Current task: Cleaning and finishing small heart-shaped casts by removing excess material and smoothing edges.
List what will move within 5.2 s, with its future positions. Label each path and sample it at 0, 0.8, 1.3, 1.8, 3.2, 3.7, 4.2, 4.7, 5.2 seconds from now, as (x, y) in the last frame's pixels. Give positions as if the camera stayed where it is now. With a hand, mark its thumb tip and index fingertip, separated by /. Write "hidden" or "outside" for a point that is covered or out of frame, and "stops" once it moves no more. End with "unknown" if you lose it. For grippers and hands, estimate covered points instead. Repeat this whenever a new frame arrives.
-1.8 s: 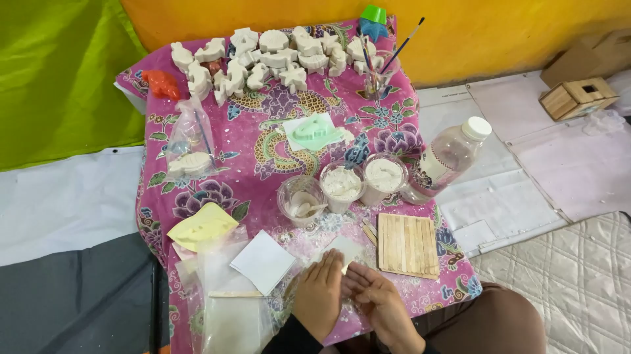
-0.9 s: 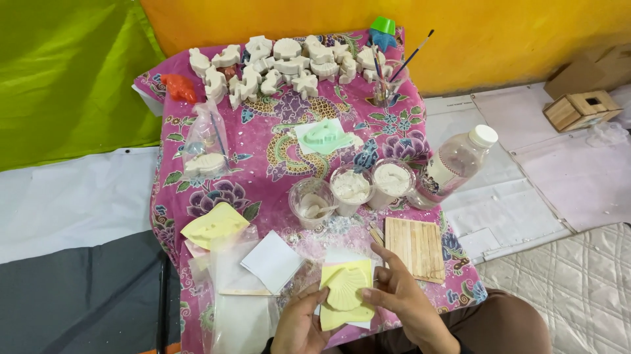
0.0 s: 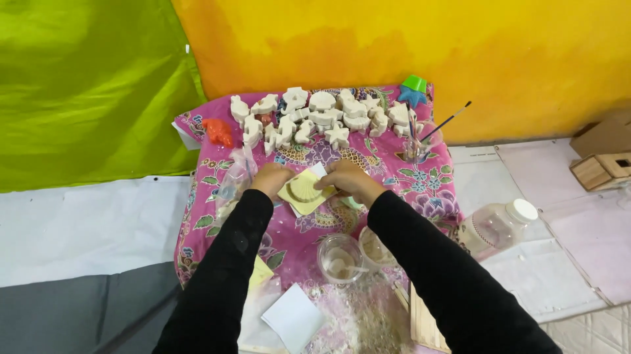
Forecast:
yellow shell mold on white paper: (306, 190) (305, 192) (302, 191) (300, 190) (301, 191) (313, 192) (321, 193) stops
green mold on white paper: (353, 202) (352, 194) (351, 189) (350, 188) (373, 195) stops
clear plastic sheet: hidden hidden hidden hidden (295, 211) (303, 208) (308, 207) stops
left hand: (295, 177)/(292, 175) (295, 180)/(284, 176) (290, 188)/(278, 178) (282, 246)/(274, 228) (298, 213)/(276, 198) (309, 211)/(289, 196) (320, 212)/(302, 197) (319, 213)/(302, 196) (319, 220)/(306, 200)
right hand: (320, 187)/(321, 178) (321, 191)/(325, 190) (374, 190)/(379, 190) (368, 185)/(369, 189) (327, 189)/(335, 190) (335, 193)/(344, 190) (346, 187)/(351, 184) stops

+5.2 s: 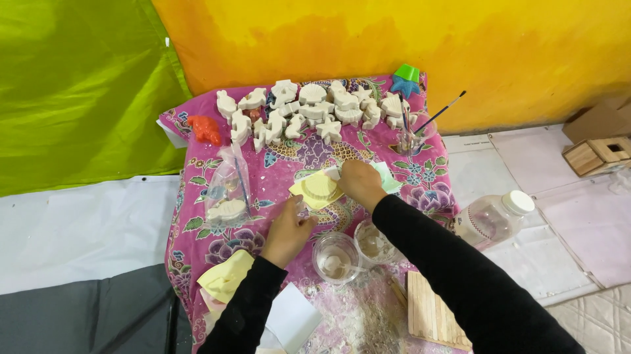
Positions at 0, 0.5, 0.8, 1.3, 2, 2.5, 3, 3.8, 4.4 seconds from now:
clear plastic sheet: (304, 208) (296, 215) (267, 260) (241, 307) (229, 309) (233, 321) (240, 315) stops
small wooden scraping stick: (398, 290) (398, 290) (398, 290) (398, 290) (398, 290) (398, 290) (398, 290) (403, 293) (422, 309)
left hand: (316, 219)/(301, 198) (304, 229)/(301, 216) (283, 274)/(281, 269) (282, 325)/(280, 313) (230, 336)/(227, 327) (247, 349)/(244, 342) (252, 349)/(245, 338) (246, 350)/(235, 336) (235, 344)/(223, 327)
right hand: (340, 182)/(348, 178) (344, 175)/(351, 176) (382, 183)/(392, 181) (364, 348)/(356, 339) (304, 341)/(302, 335) outside outside/(273, 353) (399, 302)/(418, 317) (435, 307)/(426, 308)

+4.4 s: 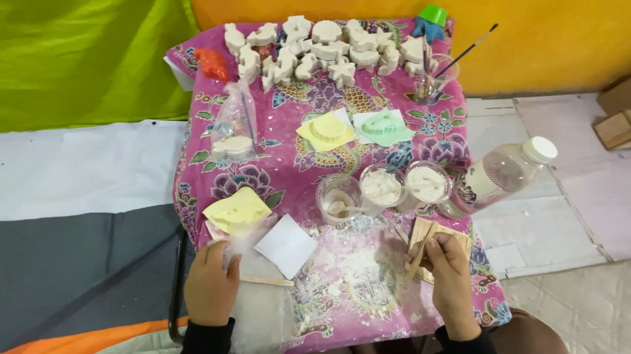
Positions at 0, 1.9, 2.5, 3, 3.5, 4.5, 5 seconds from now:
small wooden scraping stick: (420, 252) (292, 56) (272, 63) (312, 156) (368, 283) (390, 249) (383, 245)
white plaster dolphin cast: (284, 64) (284, 64) (277, 71) (311, 97) (366, 282) (364, 260) (366, 261)
right hand: (433, 242)/(424, 243) (311, 46)/(299, 39) (285, 58)/(268, 46) (315, 86)/(300, 73) (387, 286)/(366, 267) (398, 260)/(397, 244) (398, 268)/(390, 245)

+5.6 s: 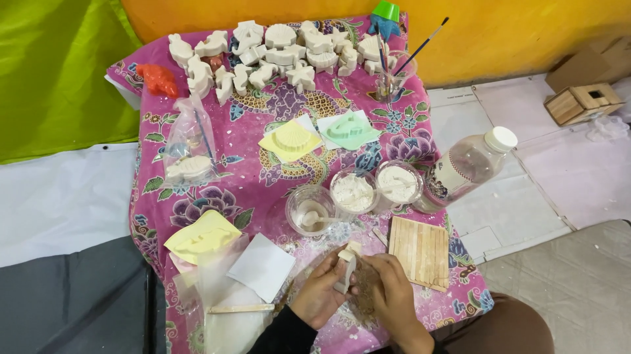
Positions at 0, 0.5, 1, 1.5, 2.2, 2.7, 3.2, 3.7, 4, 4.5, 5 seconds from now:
small wooden scraping stick: (359, 256) (357, 255) (357, 256) (352, 260) (354, 265) (346, 279) (347, 282) (341, 279) (350, 263) (350, 266) (355, 254)
left hand: (343, 264)/(349, 246) (342, 262)/(348, 244) (340, 260)/(348, 244) (340, 259)/(349, 244) (336, 257)/(350, 245) (335, 259)/(347, 257) (335, 258)/(343, 255) (334, 258)/(341, 256) (333, 257)/(334, 262) (330, 256)/(337, 260) (331, 255)/(341, 258)
right hand: (377, 283)/(365, 258) (375, 284)/(363, 259) (375, 283)/(365, 260) (368, 287)/(360, 267) (369, 281)/(361, 269) (357, 293)/(352, 281) (362, 295)/(354, 284) (355, 295)/(346, 279) (367, 275)/(358, 264) (369, 292)/(355, 270) (369, 270)/(361, 257)

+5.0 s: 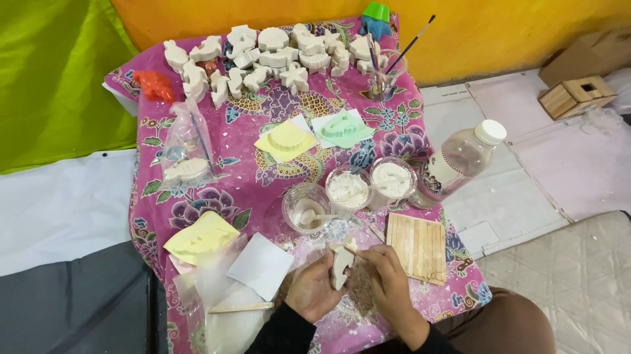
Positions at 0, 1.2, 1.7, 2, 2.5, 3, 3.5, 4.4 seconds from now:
small wooden scraping stick: (353, 251) (352, 250) (352, 261) (356, 258) (358, 258) (356, 258) stops
white plaster dolphin cast: (341, 265) (339, 260) (344, 255) (347, 253) (351, 256) (352, 258) (353, 257) (346, 261)
left hand: (329, 253)/(338, 255) (325, 252)/(339, 249) (335, 258)/(347, 244) (342, 261)/(348, 240) (349, 266)/(348, 239) (351, 270)/(350, 241) (353, 270)/(352, 241) (342, 265)/(344, 238)
right hand: (367, 266)/(359, 253) (364, 266)/(360, 254) (364, 274)/(358, 263) (370, 273)/(364, 261) (373, 274)/(364, 262) (373, 271)/(363, 259) (375, 277)/(366, 264) (370, 275)/(362, 263)

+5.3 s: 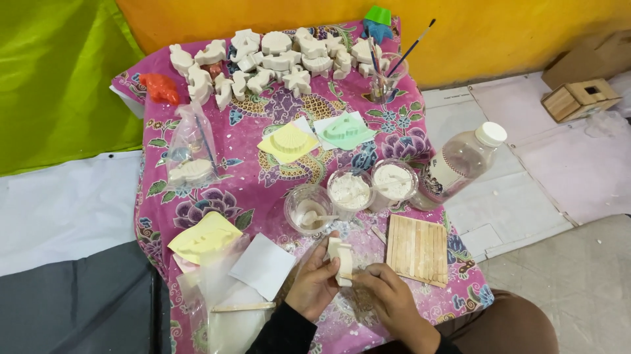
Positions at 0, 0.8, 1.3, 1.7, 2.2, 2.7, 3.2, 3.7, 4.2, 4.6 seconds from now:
small wooden scraping stick: (348, 277) outside (345, 328) (353, 304) (363, 274) (348, 290) (344, 302) (363, 258) (351, 266) (347, 268)
white plaster dolphin cast: (341, 262) (308, 195) (200, 105) (220, 131) (344, 283) (343, 278) (339, 271) (346, 265) (346, 260) (345, 258)
left hand: (339, 263)/(338, 232) (318, 213)/(286, 157) (214, 114)/(150, 89) (212, 132)/(184, 107) (338, 286)/(339, 246) (337, 271)/(344, 244) (333, 259)/(351, 248) (336, 256)/(347, 246) stops
right hand: (366, 293)/(354, 278) outside unknown

